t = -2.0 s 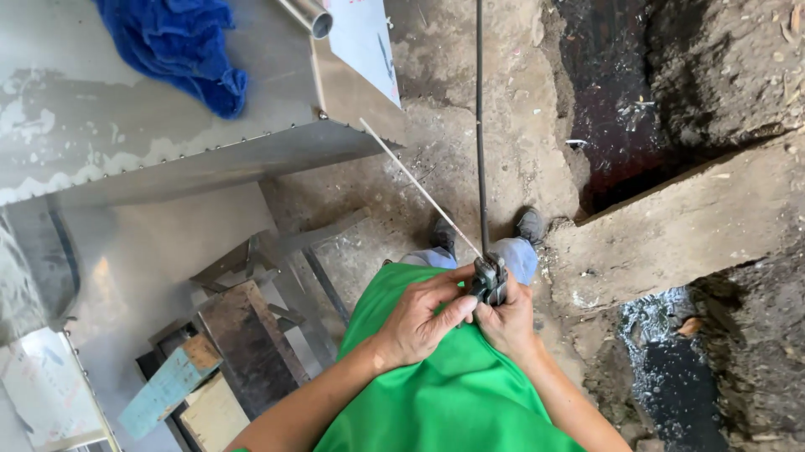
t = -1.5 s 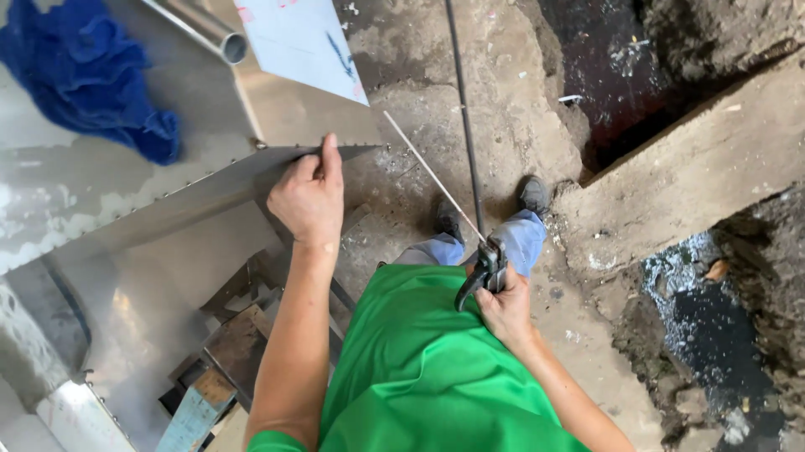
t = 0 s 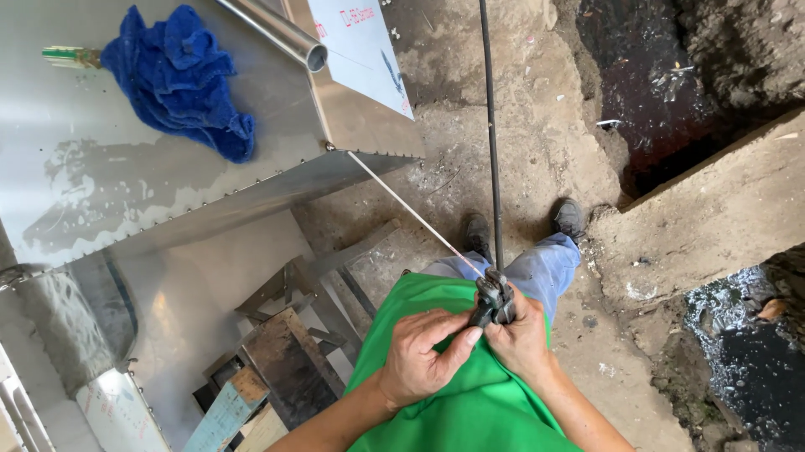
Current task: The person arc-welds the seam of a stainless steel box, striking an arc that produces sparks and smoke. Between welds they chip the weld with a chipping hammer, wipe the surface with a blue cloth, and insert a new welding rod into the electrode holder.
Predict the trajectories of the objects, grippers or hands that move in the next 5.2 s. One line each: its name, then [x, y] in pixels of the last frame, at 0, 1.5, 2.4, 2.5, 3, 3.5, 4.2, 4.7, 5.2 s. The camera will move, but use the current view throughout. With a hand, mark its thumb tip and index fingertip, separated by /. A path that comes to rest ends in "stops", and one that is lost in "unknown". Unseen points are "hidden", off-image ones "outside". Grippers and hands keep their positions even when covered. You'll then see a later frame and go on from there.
right hand: [483, 313]/[482, 294] [480, 310]/[480, 294] [481, 309]/[477, 293] [479, 310]/[476, 294] [482, 309]/[479, 292] [478, 308]/[477, 294] [483, 303]/[485, 297] [474, 300]/[482, 301] [475, 299]/[485, 305]

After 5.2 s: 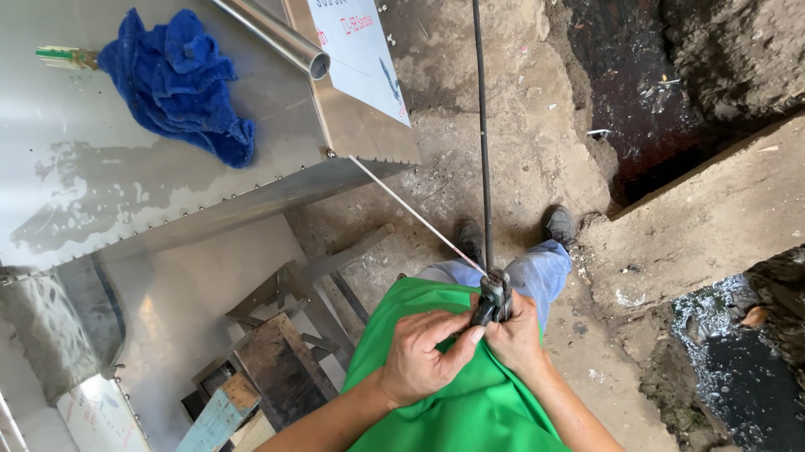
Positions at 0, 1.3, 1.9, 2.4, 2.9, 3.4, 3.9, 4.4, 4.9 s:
black electrode holder with welding rod: [494, 298] [490, 295] [493, 299] [505, 300] [499, 295] [503, 296] [505, 288] [524, 277] [529, 274]
blue cloth: [177, 87] [177, 87] [177, 87] [177, 87] [263, 104] [305, 126] [209, 160] stops
hammer with steel pipe handle: [268, 28] [268, 28] [268, 28] [268, 28] [268, 28] [268, 28] [268, 28] [194, 92] [366, 254]
left hand: [480, 331]/[474, 317] [478, 331]/[475, 315] [478, 334]/[475, 316] [442, 293]/[431, 280] [300, 149]/[279, 115] [318, 169]/[329, 143] [179, 44]/[167, 53] outside [408, 251]/[381, 228]
right hand: [473, 303]/[483, 309] [472, 304]/[481, 306] [484, 316]/[479, 299] [486, 310]/[490, 306] [484, 310]/[486, 306] [486, 308]/[488, 304] [491, 308]/[489, 301] [502, 292]/[505, 293] [503, 282]/[508, 294]

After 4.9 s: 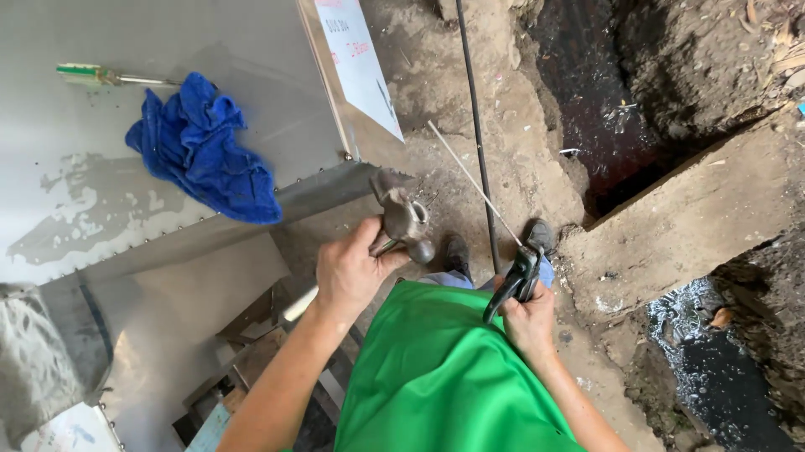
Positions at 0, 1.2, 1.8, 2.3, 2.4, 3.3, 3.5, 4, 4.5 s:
black electrode holder with welding rod: [522, 275] [493, 296] [490, 294] [487, 292] [487, 292] [490, 299] [497, 298] [491, 295] [489, 293]
hammer with steel pipe handle: [370, 249] [341, 238] [342, 236] [342, 237] [341, 236] [341, 240] [349, 251] [349, 238] [349, 239]
left hand: [410, 246]/[385, 223] [375, 238]/[354, 216] [375, 235]/[356, 213] [372, 238]/[355, 216] [370, 237]/[355, 216] [364, 239]/[351, 221] [373, 253]/[361, 234] [382, 242]/[362, 223] [381, 244]/[362, 224]
right hand: [497, 283]/[502, 294] [490, 310]/[488, 300] [487, 309]/[485, 299] [485, 308]/[484, 301] [485, 310]/[484, 301] [488, 313]/[485, 304] stops

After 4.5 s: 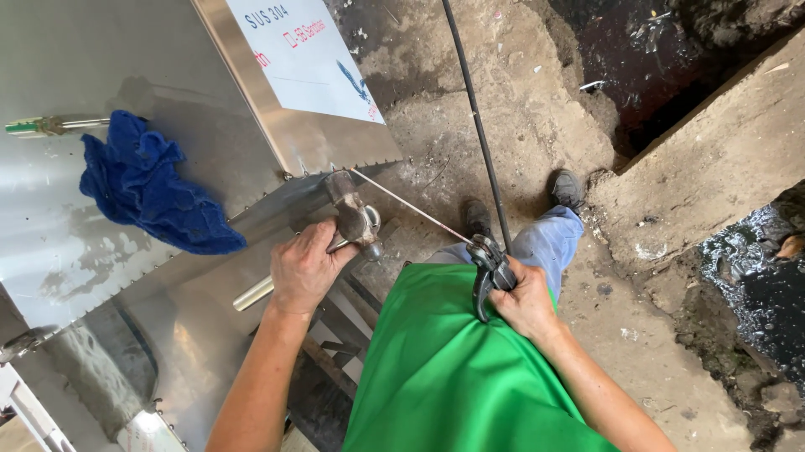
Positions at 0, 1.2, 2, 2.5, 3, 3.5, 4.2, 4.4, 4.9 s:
black electrode holder with welding rod: [492, 266] [501, 267] [493, 259] [493, 256] [488, 254] [486, 257] [484, 256] [485, 259] [481, 253]
left hand: [361, 241]/[335, 225] [361, 256]/[342, 233] [356, 242]/[327, 222] [353, 240]/[319, 220] [355, 245]/[331, 224] [357, 246]/[333, 225] [357, 245]/[336, 219] [357, 247]/[335, 223] [355, 247]/[330, 228]
right hand: [496, 288]/[490, 275] [496, 286]/[490, 277] [496, 280]/[495, 271] [495, 278]/[496, 271] [490, 279]/[488, 270] [489, 281]/[487, 271] [478, 279]/[475, 268] [480, 280]/[479, 270] [482, 277]/[483, 267]

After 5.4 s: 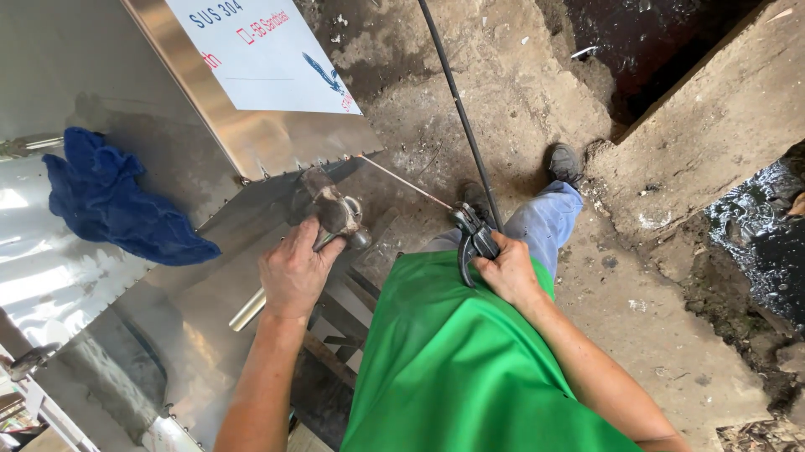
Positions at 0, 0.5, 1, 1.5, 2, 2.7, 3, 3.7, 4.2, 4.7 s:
right hand: [477, 257]/[478, 248] [478, 258]/[478, 250] [476, 253]/[481, 244] [474, 252]/[478, 241] stops

